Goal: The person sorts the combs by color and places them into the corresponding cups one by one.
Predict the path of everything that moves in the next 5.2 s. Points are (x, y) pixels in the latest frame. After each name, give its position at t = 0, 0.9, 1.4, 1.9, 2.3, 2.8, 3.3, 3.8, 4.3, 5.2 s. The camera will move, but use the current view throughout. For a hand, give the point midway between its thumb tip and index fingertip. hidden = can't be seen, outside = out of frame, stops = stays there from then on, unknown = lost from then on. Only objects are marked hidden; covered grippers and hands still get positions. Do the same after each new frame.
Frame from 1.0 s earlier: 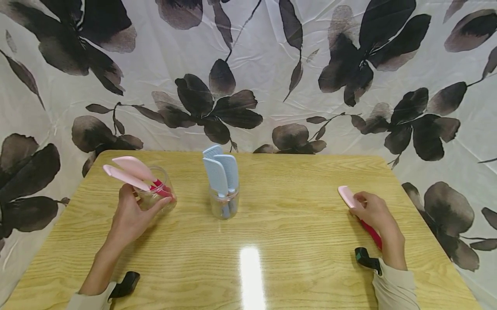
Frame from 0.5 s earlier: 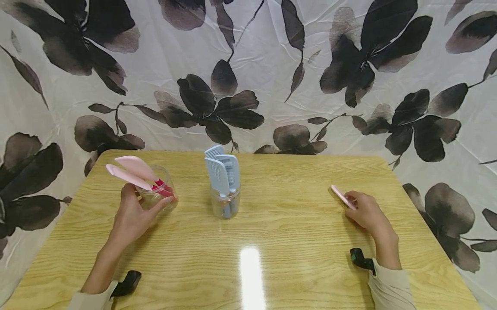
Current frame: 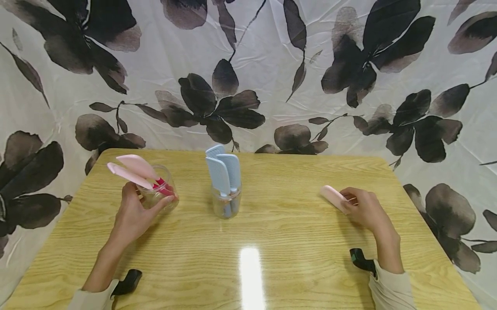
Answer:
pink comb with red handle: (339, 202) (325, 194) (310, 188) (293, 186) (274, 189) (249, 187) (226, 182) (203, 173) (182, 164) (153, 168)
right hand: (331, 197) (317, 189) (304, 187) (289, 186) (272, 187) (249, 186) (228, 179) (205, 173) (186, 164) (153, 163)

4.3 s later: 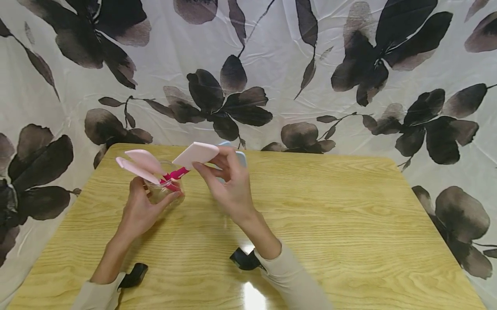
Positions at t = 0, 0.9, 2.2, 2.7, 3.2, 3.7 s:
pink comb with red handle: (190, 160) (161, 163) (157, 159) (152, 163) (147, 166) (151, 156)
right hand: (194, 160) (160, 158) (154, 156) (149, 162) (142, 166) (146, 156)

